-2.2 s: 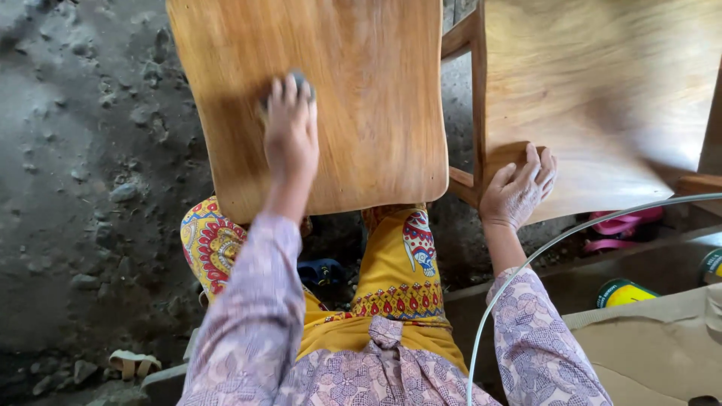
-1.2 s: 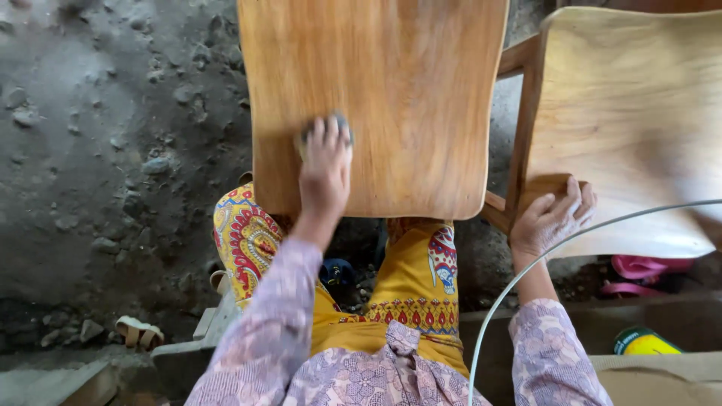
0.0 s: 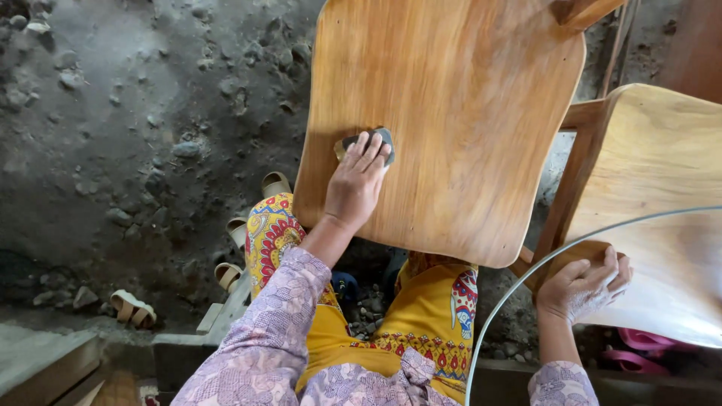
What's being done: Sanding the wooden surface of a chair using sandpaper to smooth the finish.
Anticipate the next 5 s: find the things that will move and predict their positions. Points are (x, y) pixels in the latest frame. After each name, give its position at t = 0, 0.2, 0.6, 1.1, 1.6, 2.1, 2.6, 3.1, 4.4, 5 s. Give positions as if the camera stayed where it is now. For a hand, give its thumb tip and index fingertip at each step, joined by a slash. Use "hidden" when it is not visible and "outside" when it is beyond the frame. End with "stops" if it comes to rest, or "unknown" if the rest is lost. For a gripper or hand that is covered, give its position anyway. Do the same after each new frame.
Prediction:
gray folded sandpaper pad: (368, 145) (384, 58) (389, 75) (395, 99) (414, 24) (386, 214) (412, 157) (443, 113) hidden (386, 172)
left hand: (385, 166)/(388, 148) (393, 81)/(399, 58) (403, 2)/outside (404, 121)/(414, 97) (438, 41)/(442, 22) (400, 233)/(407, 216) (425, 180)/(435, 152) (452, 129)/(461, 116) (442, 38)/(439, 44) (399, 191)/(405, 172)

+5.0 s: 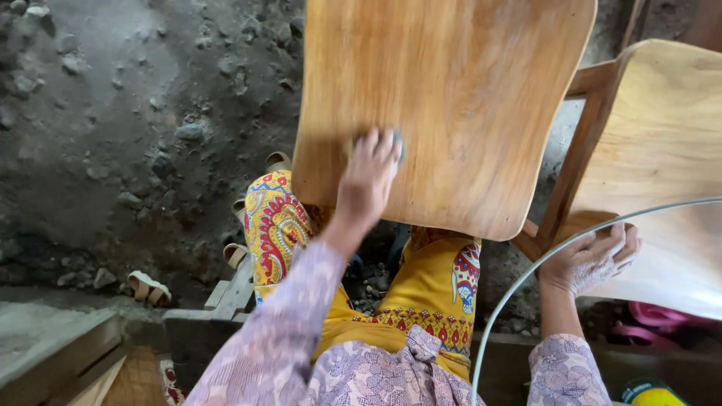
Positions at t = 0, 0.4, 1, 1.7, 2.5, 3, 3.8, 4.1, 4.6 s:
gray folded sandpaper pad: (379, 144) (367, 162) (350, 187) (367, 212) (385, 239) (357, 254) (348, 265) (312, 268) (336, 272)
left hand: (393, 164)/(399, 144) outside (363, 206)/(368, 187) (351, 8)/(346, 11) (383, 257)/(390, 240) (339, 241)/(346, 234) (328, 256)/(334, 248) (287, 261)/(293, 255) (320, 262)/(325, 255)
right hand: (601, 236)/(619, 223) (595, 244)/(616, 225) (594, 243)/(616, 222) (590, 242)/(615, 222) (585, 252)/(608, 238) (516, 305)/(548, 294) (494, 317)/(498, 307) (493, 330)/(492, 320) (494, 308)/(496, 291)

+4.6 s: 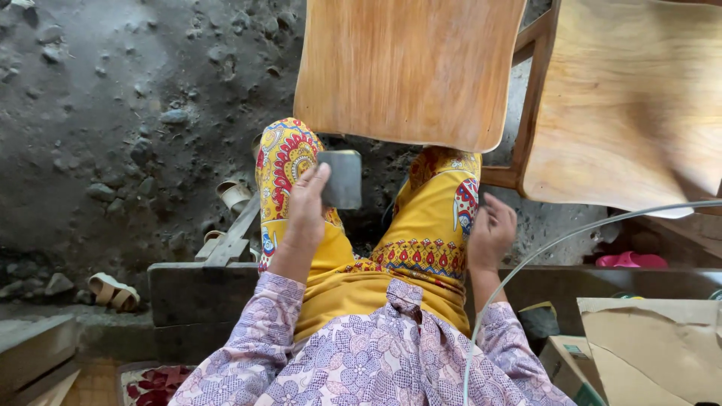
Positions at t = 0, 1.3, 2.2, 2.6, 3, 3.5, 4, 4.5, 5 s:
gray folded sandpaper pad: (340, 179) (470, 113) (465, 106) (487, 1) (469, 90) outside (471, 76) outside (485, 46)
left hand: (325, 167)/(329, 164) (334, 67)/(307, 43) (321, 50)/(289, 39) (324, 47)/(298, 41) stops
right hand: (485, 211)/(485, 194) (464, 141)/(459, 113) (453, 133)/(453, 111) (475, 31)/(477, 8) (455, 110)/(457, 90) outside (460, 95)/(462, 74) outside (485, 60)/(485, 43)

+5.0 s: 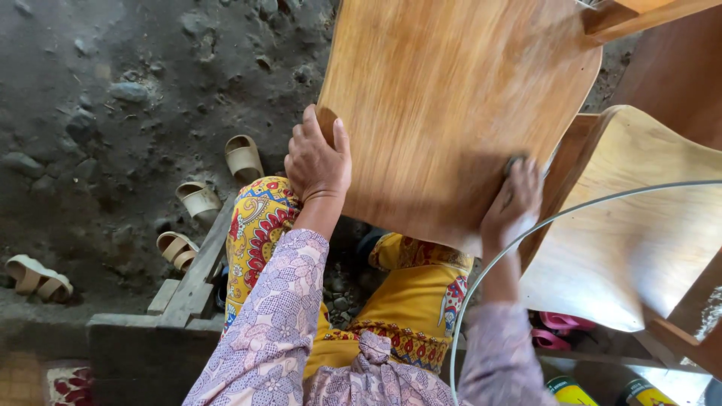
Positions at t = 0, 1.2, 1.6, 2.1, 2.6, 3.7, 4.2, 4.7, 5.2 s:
gray folded sandpaper pad: (516, 166) (565, 94) (530, 154) (543, 77) (486, 166) (438, 208) (527, 9) (443, 188) (525, 13)
right hand: (511, 181)/(517, 163) (560, 107)/(563, 90) (523, 171)/(527, 153) (543, 96)/(540, 71) (480, 188)/(483, 164) (426, 224)/(426, 208) (525, 10)/outside (436, 202)/(436, 184) (524, 33)/outside

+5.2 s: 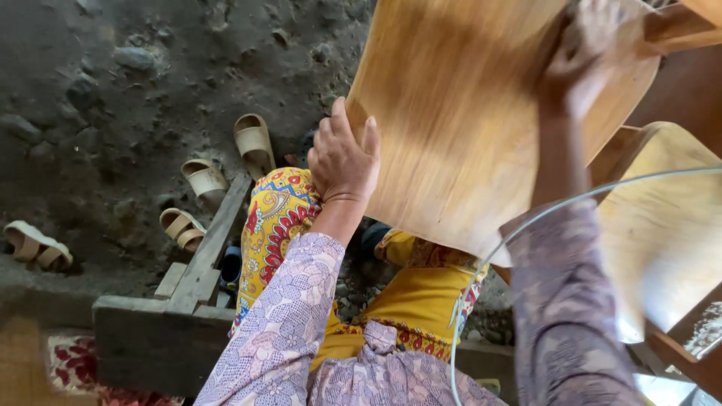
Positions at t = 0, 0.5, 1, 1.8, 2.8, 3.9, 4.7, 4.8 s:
gray folded sandpaper pad: (582, 14) (475, 95) (473, 75) outside outside outside outside outside
orange-brown wooden chair: (490, 117) (492, 106) (492, 108) (488, 101) (485, 81) stops
right hand: (577, 36)/outside (479, 118)/(471, 96) (466, 101)/(465, 70) (455, 19)/outside (445, 8)/outside outside outside outside

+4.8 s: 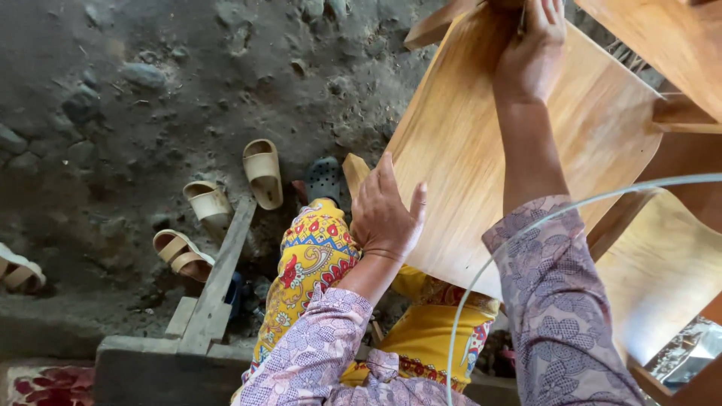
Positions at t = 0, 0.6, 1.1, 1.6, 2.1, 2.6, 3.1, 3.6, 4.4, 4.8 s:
gray folded sandpaper pad: (526, 14) (520, 22) (459, 166) (463, 281) (458, 250) (421, 222) (420, 195) (448, 139) (469, 41) (446, 125)
orange-brown wooden chair: (514, 147) (514, 147) (516, 162) (517, 173) stops
left hand: (422, 184)/(386, 155) (423, 185)/(387, 156) (421, 191)/(390, 161) (454, 299)/(434, 260) (448, 261)/(463, 241) (423, 235)/(427, 214) (419, 205)/(432, 186) (458, 158)/(461, 134) (470, 64)/(488, 36) (453, 146)/(460, 125)
right hand: (519, 40)/outside (519, 53)/outside (452, 181)/(445, 161) (476, 281)/(482, 273) (480, 280)/(482, 279) (547, 213)/(574, 203) (545, 217)/(572, 201) (544, 218)/(573, 201) (557, 221)/(583, 205) (553, 220)/(582, 203)

